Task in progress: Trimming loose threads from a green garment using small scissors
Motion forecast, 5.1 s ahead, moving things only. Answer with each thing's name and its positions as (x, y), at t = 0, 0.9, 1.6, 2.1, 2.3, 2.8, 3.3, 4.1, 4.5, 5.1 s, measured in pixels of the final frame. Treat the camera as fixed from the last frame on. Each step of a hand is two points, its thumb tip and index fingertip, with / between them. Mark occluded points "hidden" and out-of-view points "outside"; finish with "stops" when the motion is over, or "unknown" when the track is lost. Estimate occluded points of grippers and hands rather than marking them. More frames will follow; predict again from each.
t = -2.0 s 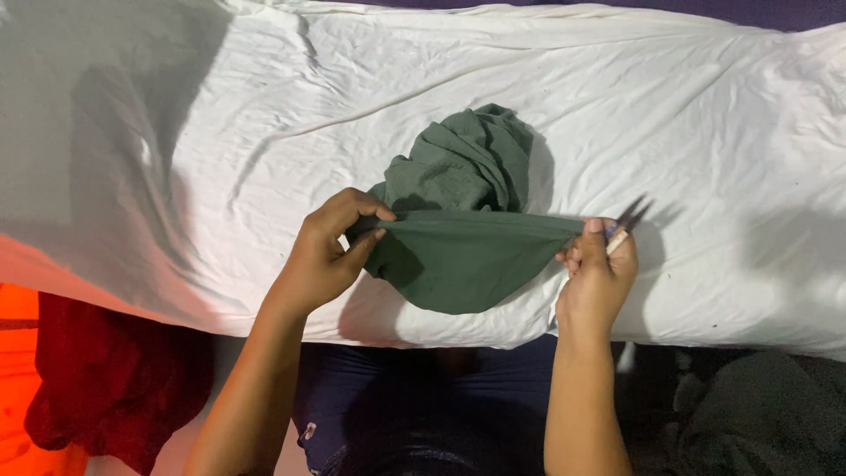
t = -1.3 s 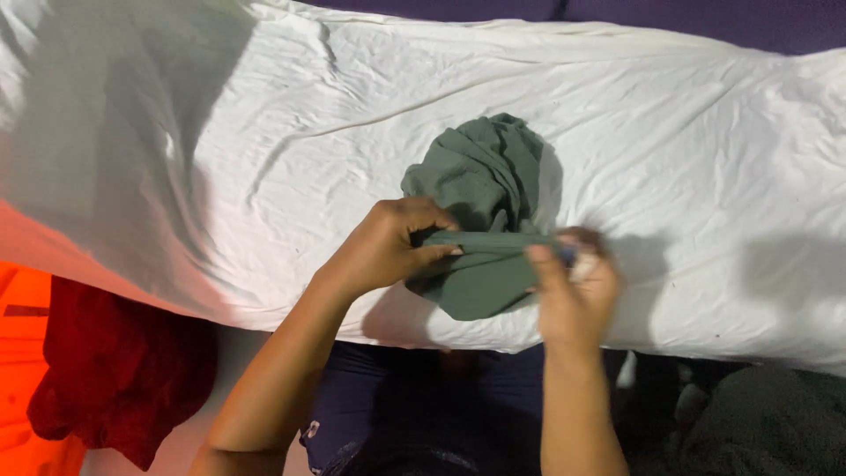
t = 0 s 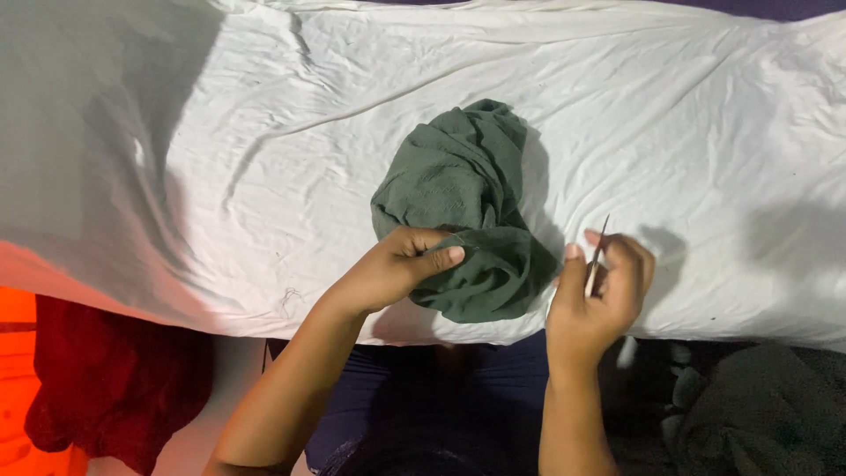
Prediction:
small thread scissors: (596, 258) (504, 265) (703, 234) (587, 237) (497, 254) (503, 263) (541, 235) (517, 279) (529, 269) (503, 286)
left hand: (457, 256)/(467, 267) (461, 264)/(480, 252) (351, 196)/(358, 206) (409, 217)/(424, 211) (437, 247)/(467, 236) (453, 295)/(463, 221) (443, 288)/(442, 253) (409, 235)/(422, 245) (419, 236)/(429, 250) (423, 236)/(429, 222)
right hand: (579, 243)/(592, 236) (470, 265)/(484, 231) (647, 224)/(657, 237) (560, 229)/(566, 223) (467, 246)/(478, 223) (472, 265)/(485, 231) (511, 234)/(517, 244) (481, 271)/(491, 267) (503, 267)/(498, 272) (476, 278)/(479, 280)

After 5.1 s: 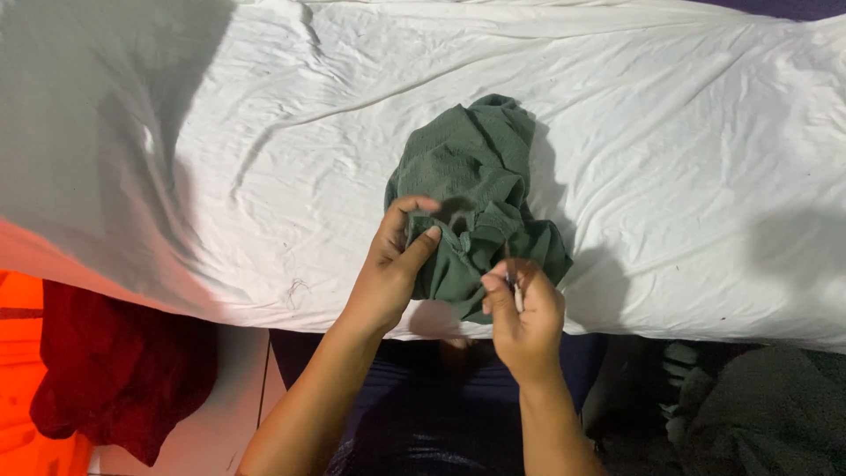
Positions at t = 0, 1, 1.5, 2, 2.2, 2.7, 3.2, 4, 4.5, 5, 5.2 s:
small thread scissors: (513, 282) (530, 255) (476, 280) (483, 279) (487, 281) (455, 313) (458, 299) (463, 295) (492, 307) (500, 276) (512, 273)
left hand: (432, 230)/(438, 216) (463, 251)/(464, 247) (427, 238)/(433, 243) (440, 255)/(434, 252) (436, 256)/(430, 254) (436, 258)/(435, 267) (443, 264)/(446, 276) (444, 269)/(446, 283) (431, 262)/(438, 273) (471, 290)/(440, 254) (466, 277)/(434, 233)
right hand: (486, 273)/(488, 276) (510, 252)/(498, 259) (481, 281)/(454, 283) (493, 274)/(459, 277) (496, 280)/(462, 279) (464, 315)/(437, 326) (462, 295)/(447, 310) (471, 289)/(450, 304) (503, 305)/(472, 312) (473, 276)/(469, 274) (480, 277)/(477, 273)

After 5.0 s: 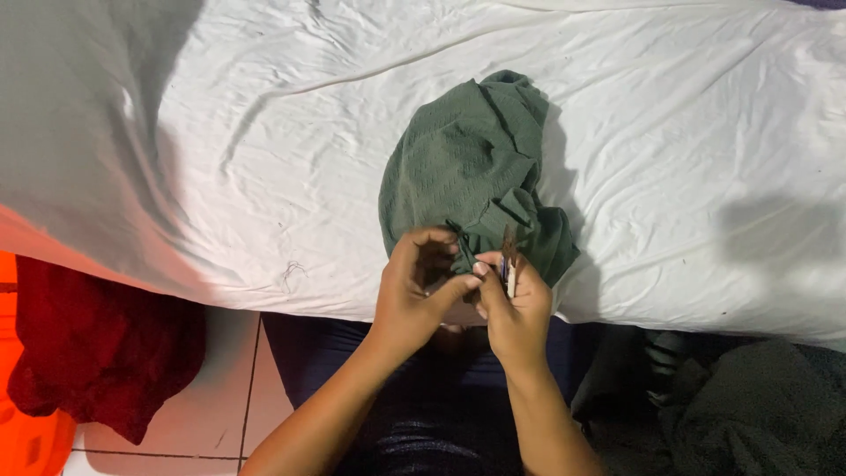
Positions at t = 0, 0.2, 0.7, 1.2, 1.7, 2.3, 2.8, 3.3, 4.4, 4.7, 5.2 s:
green garment: (472, 178) (471, 181) (473, 180) (467, 187) (469, 192) stops
small thread scissors: (508, 266) (521, 264) (526, 263) (546, 225) (586, 224) (537, 234) (578, 228) (572, 229) (533, 239) (526, 246) (581, 231)
left hand: (478, 280)/(448, 241) (475, 267)/(442, 218) (464, 248)/(453, 231) (451, 246)/(458, 221) (417, 204)/(434, 239) (445, 249)/(459, 251) (396, 225)/(407, 207) (329, 165)/(356, 190) (461, 234)/(465, 237) (476, 259)/(480, 257) (400, 217)/(403, 218)
right hand: (480, 265)/(475, 262) (488, 266)/(484, 262) (490, 264)/(486, 258) (506, 221)/(518, 216) (552, 220)/(548, 213) (502, 235)/(506, 232) (546, 229)/(546, 226) (543, 229)/(547, 224) (503, 249)/(505, 245) (496, 245)/(502, 238) (560, 231)/(551, 233)

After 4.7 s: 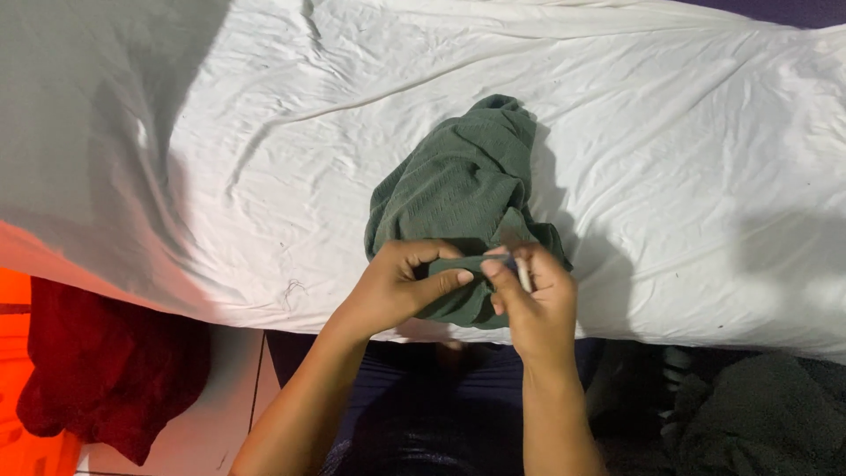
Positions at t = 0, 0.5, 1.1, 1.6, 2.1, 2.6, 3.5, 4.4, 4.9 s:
green garment: (463, 209) (464, 215) (460, 220) (467, 217) (474, 218) (456, 146) (451, 224) (441, 213) (436, 218)
small thread scissors: (516, 262) (569, 246) (584, 253) (610, 247) (635, 225) (825, 95) (553, 252) (550, 273) (492, 246)
left hand: (467, 275)/(470, 273) (394, 235)/(398, 236) (372, 243)/(376, 234) (331, 203)/(347, 208) (367, 204)/(361, 213) outside (489, 258)/(499, 221) (448, 242)/(461, 250) (433, 247)/(454, 234)
right hand: (487, 261)/(493, 254) (549, 247)/(541, 249) (566, 251)/(558, 249) (591, 242)/(584, 241) (620, 221)/(608, 221) (796, 68)/(800, 52) (537, 248)/(523, 241) (540, 247)/(548, 250) (477, 244)/(470, 248)

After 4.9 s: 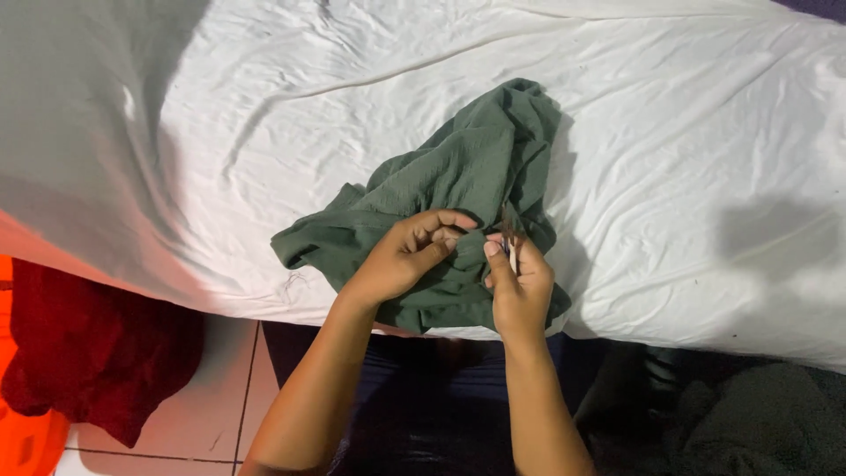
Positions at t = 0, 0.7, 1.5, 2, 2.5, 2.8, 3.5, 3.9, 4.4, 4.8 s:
small thread scissors: (509, 243) (512, 257) (527, 244) (506, 236) (535, 215) (531, 211) (470, 245) (536, 240) (499, 231) (539, 223)
left hand: (446, 243)/(468, 229) (456, 241)/(467, 225) (439, 228)/(453, 241) (446, 226)/(455, 231) (419, 206)/(438, 221) (438, 222)/(450, 221) (426, 211)/(440, 224) (426, 212)/(436, 227) (422, 207)/(430, 229) (417, 217)/(434, 218)
right hand: (492, 241)/(484, 244) (479, 256)/(490, 247) (508, 244)/(503, 243) (482, 232)/(491, 219) (511, 215)/(512, 209) (510, 212)/(511, 207) (445, 221)/(450, 226) (505, 217)/(498, 233) (463, 219)/(467, 216) (512, 214)/(504, 215)

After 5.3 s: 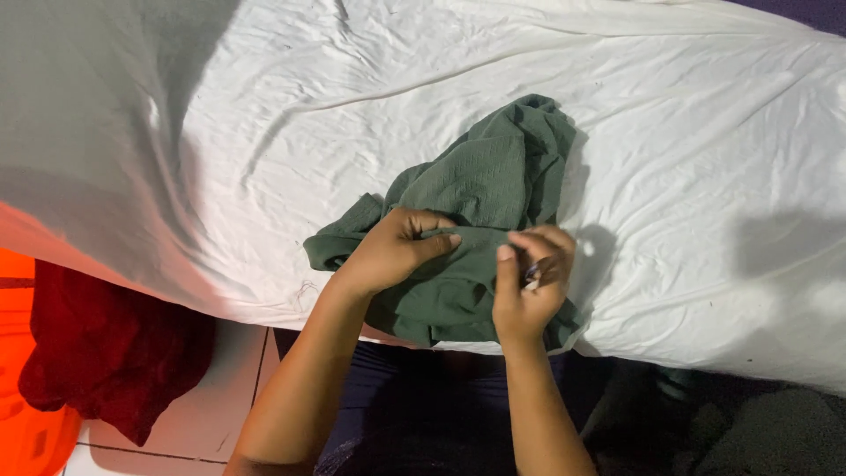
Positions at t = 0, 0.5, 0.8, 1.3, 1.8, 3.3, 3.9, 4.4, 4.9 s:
small thread scissors: (534, 274) (542, 266) (503, 268) (494, 254) (469, 260) (463, 282) (474, 277) (514, 247) (564, 238)
left hand: (455, 236)/(468, 244) (454, 224)/(466, 237) (468, 232)/(472, 241) (457, 241)/(455, 222) (457, 247)/(456, 226) (443, 228)/(444, 234) (435, 223)/(436, 231) (465, 248)/(479, 208) (419, 228)/(433, 239)
right hand: (503, 242)/(510, 234) (528, 239)/(509, 254) (481, 239)/(479, 247) (504, 262)/(494, 223) (465, 270)/(475, 231) (481, 279)/(438, 284) (485, 272)/(458, 273) (484, 250)/(490, 250) (546, 236)/(541, 232)

